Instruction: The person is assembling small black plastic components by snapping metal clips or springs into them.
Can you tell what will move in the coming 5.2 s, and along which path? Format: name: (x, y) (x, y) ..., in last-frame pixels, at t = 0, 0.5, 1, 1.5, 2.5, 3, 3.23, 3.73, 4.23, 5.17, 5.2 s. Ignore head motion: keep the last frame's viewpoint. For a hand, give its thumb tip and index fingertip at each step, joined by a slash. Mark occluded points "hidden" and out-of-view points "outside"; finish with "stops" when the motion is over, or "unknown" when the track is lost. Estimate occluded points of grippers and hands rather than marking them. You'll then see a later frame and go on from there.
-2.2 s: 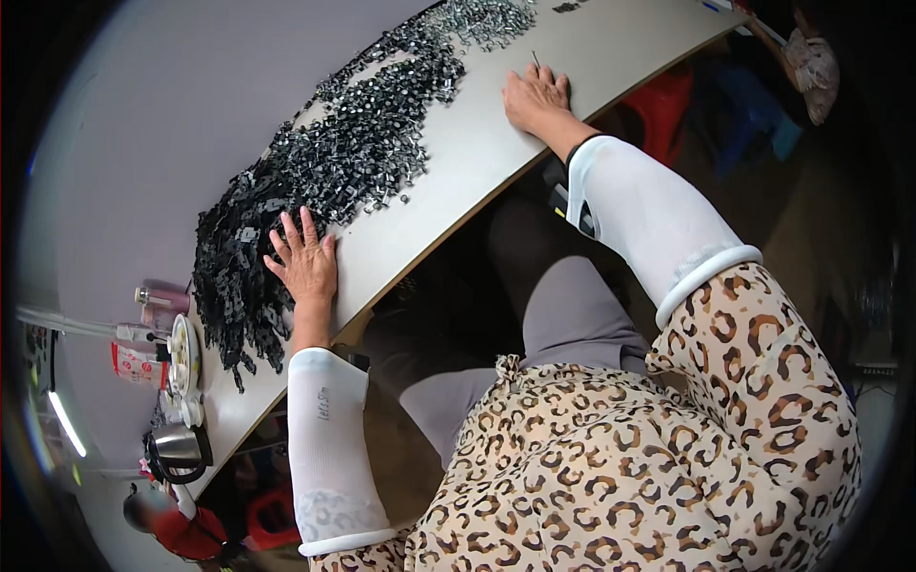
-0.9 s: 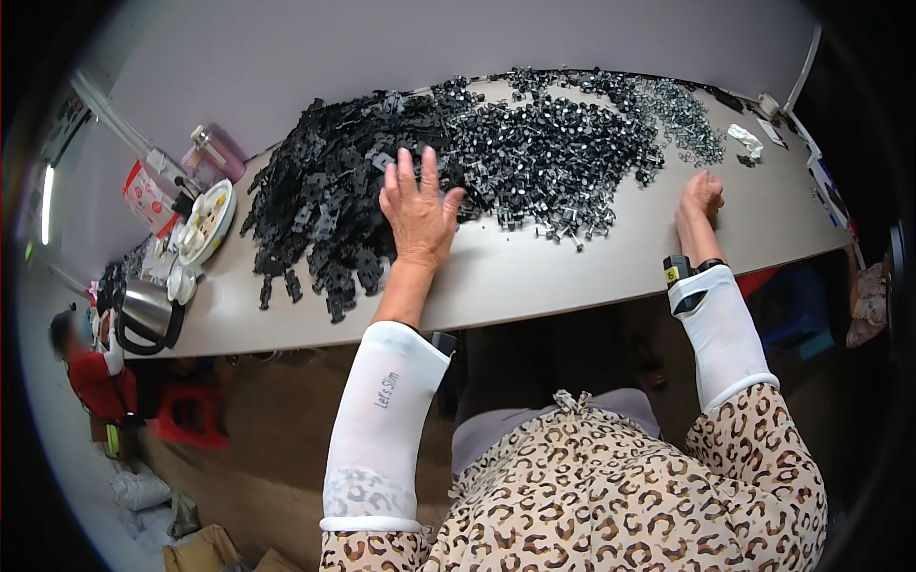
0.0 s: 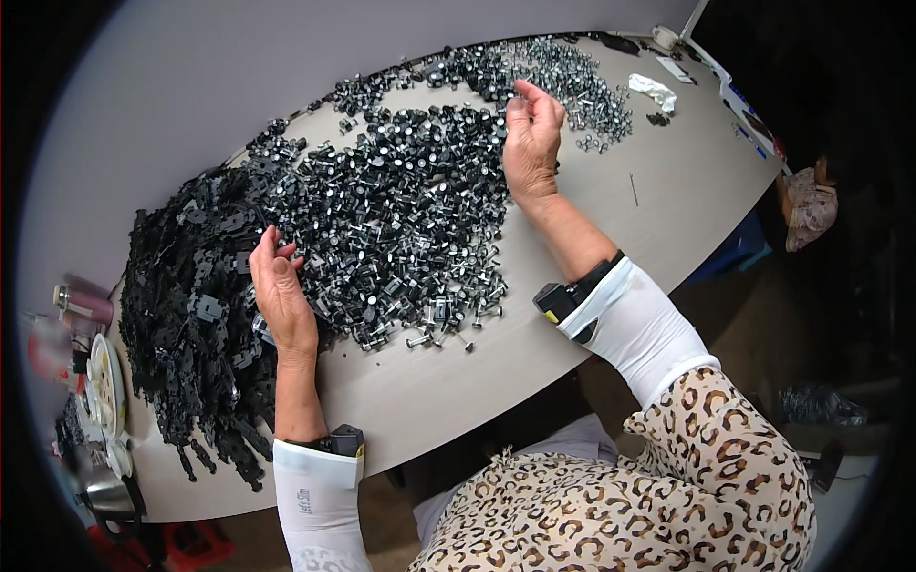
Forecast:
left hand: (276, 255)/(273, 225) (273, 258)/(309, 242) (265, 257)/(306, 243) (318, 263)/(319, 248) (360, 321)/(378, 288) (387, 322)/(379, 289) (381, 320)/(376, 287) (383, 317)/(381, 286) (386, 316)/(384, 281) (329, 299)/(327, 290) (322, 303)/(321, 295)
right hand: (512, 98)/(515, 88) (465, 144)/(461, 145) (460, 155)/(457, 152) (458, 156)/(455, 153) (452, 155)/(449, 153) (457, 156)/(455, 154) (452, 156)/(449, 153) (455, 154)/(450, 150) (459, 152)/(457, 149) (422, 283)/(420, 282) (421, 297)/(420, 296)

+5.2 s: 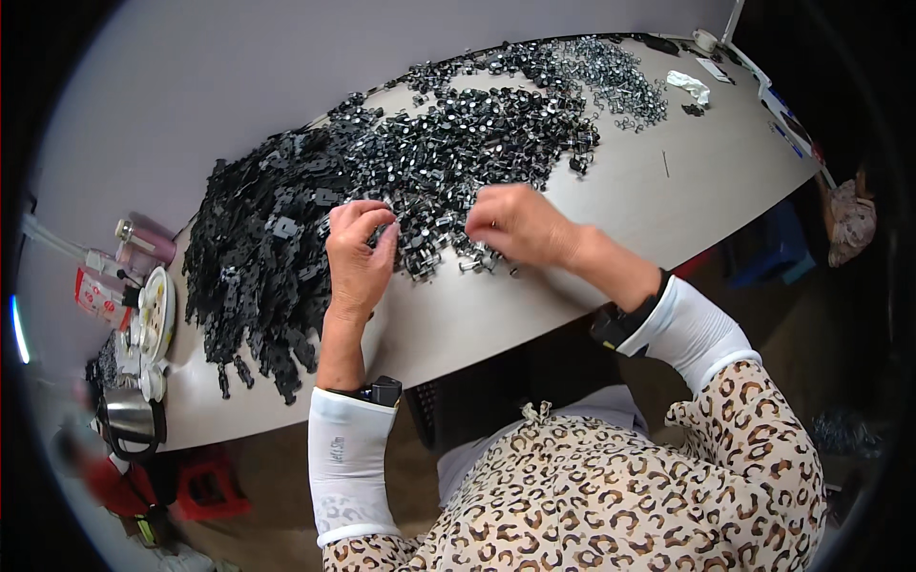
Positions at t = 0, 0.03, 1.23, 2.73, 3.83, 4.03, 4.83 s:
black plastic plate: hidden hidden (358, 284) (438, 259) (437, 273) stops
small black and metal clip: hidden hidden hidden hidden (491, 273) (474, 261) (458, 271)
left hand: (392, 229)/(392, 219) (386, 231)/(386, 223) (367, 296)/(347, 290) (453, 275)/(451, 261) (430, 275)/(431, 268) stops
right hand: (476, 220)/(474, 220) (474, 233)/(473, 232) (439, 273)/(444, 275) (469, 266)/(478, 265) (491, 283)/(499, 268) (483, 289)/(489, 271) (463, 286)/(463, 263)

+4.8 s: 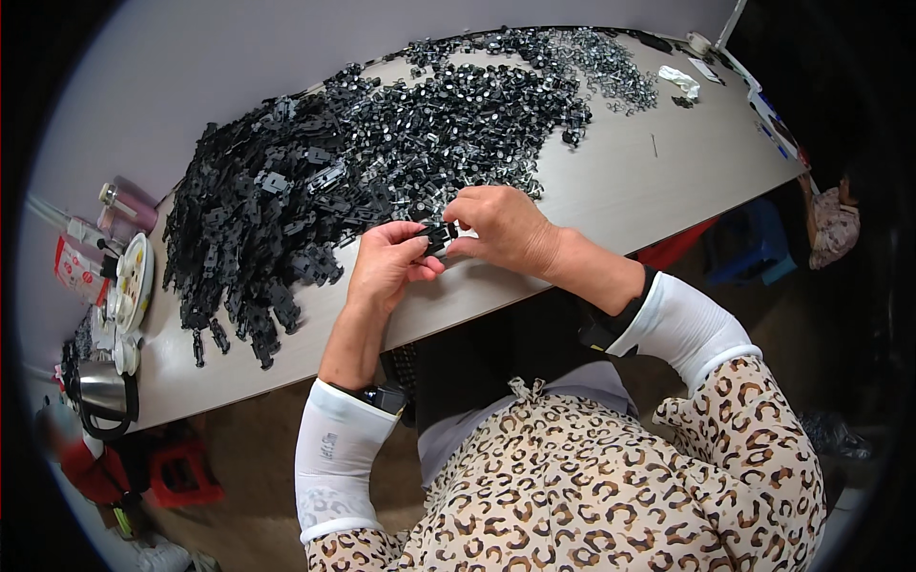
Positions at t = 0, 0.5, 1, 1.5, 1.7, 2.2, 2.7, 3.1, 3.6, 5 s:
black plastic plate: (434, 237) (422, 247) (365, 202) (368, 180) (378, 186) (388, 192) (384, 194) (385, 186) (367, 217) (387, 178)
small black and metal clip: (452, 230) (433, 239) hidden hidden hidden hidden hidden hidden hidden hidden
left hand: (426, 238)/(429, 232) (415, 245)/(423, 238) (360, 189)/(375, 185) (363, 173)/(380, 166) (367, 176)/(385, 166) (397, 200)/(391, 155) (410, 212)/(389, 155) (403, 217)/(383, 138) (353, 182)/(358, 173) (384, 191)/(380, 167)
right hand: (456, 247)/(458, 223) (443, 255)/(433, 227) (432, 189)/(433, 176) (467, 211)/(471, 210) (475, 226)/(476, 224) (459, 207)/(463, 198) (402, 195)/(414, 190) (397, 197)/(408, 192) (434, 238)/(436, 222) (415, 190)/(415, 190)

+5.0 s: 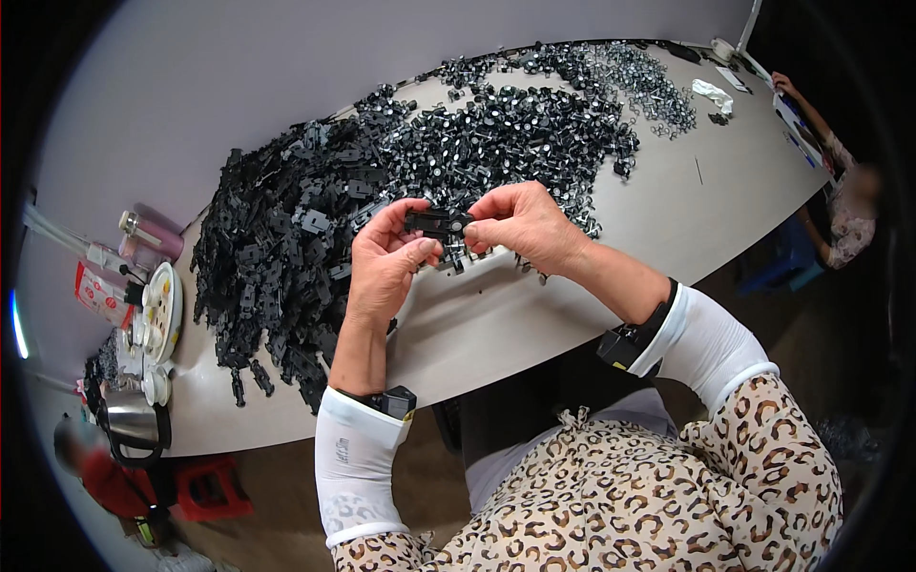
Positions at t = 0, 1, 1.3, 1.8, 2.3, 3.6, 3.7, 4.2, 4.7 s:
black plastic plate: (437, 223) (425, 225) (420, 232) (438, 243) (451, 241) hidden hidden hidden hidden
black plastic plate: hidden hidden hidden hidden hidden hidden (420, 245) (435, 250) (438, 236)
small black and metal clip: hidden hidden hidden (538, 251) (466, 236) hidden hidden hidden hidden
left hand: (434, 237)/(427, 210) (444, 236)/(435, 199) (421, 225)/(425, 217) (441, 235)/(435, 233) (443, 238)/(440, 236) (429, 245)/(418, 229) (424, 248)/(413, 233) (425, 242)/(428, 234) (426, 241)/(429, 236)
right hand: (467, 237)/(466, 235) (450, 235)/(446, 226) (490, 207)/(495, 195) (537, 284)/(548, 260) (473, 252)/(470, 231) (473, 260)/(482, 251) (476, 263)/(486, 251) (461, 224)/(461, 230) (466, 232)/(461, 225)

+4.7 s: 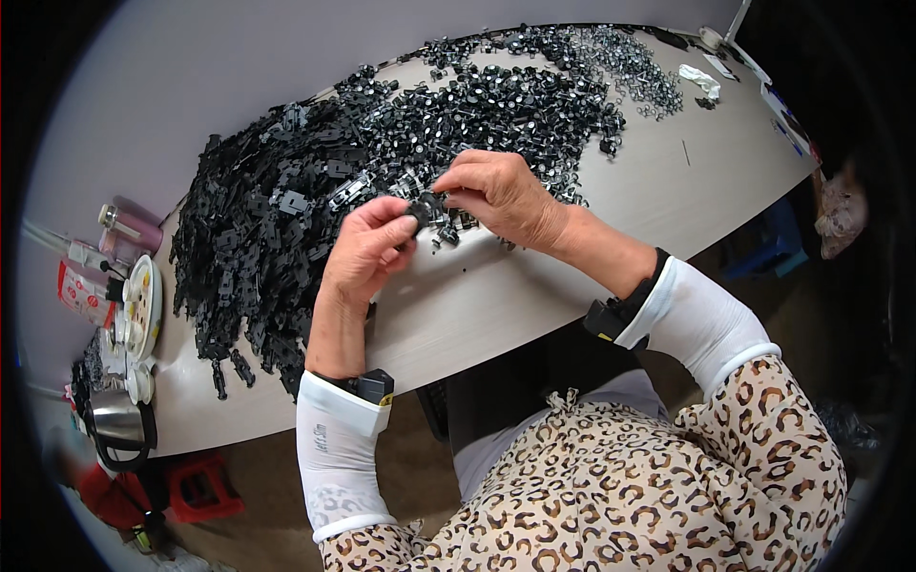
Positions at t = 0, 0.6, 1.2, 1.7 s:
small black and metal clip: hidden (514, 237) (495, 215) (441, 215)
left hand: (410, 217)/(412, 212) (416, 216)/(416, 210) (421, 219)/(420, 213) (423, 227)/(430, 219)
right hand: (451, 208)/(446, 200) (527, 245)/(532, 234) (510, 228)/(493, 216) (449, 229)/(435, 208)

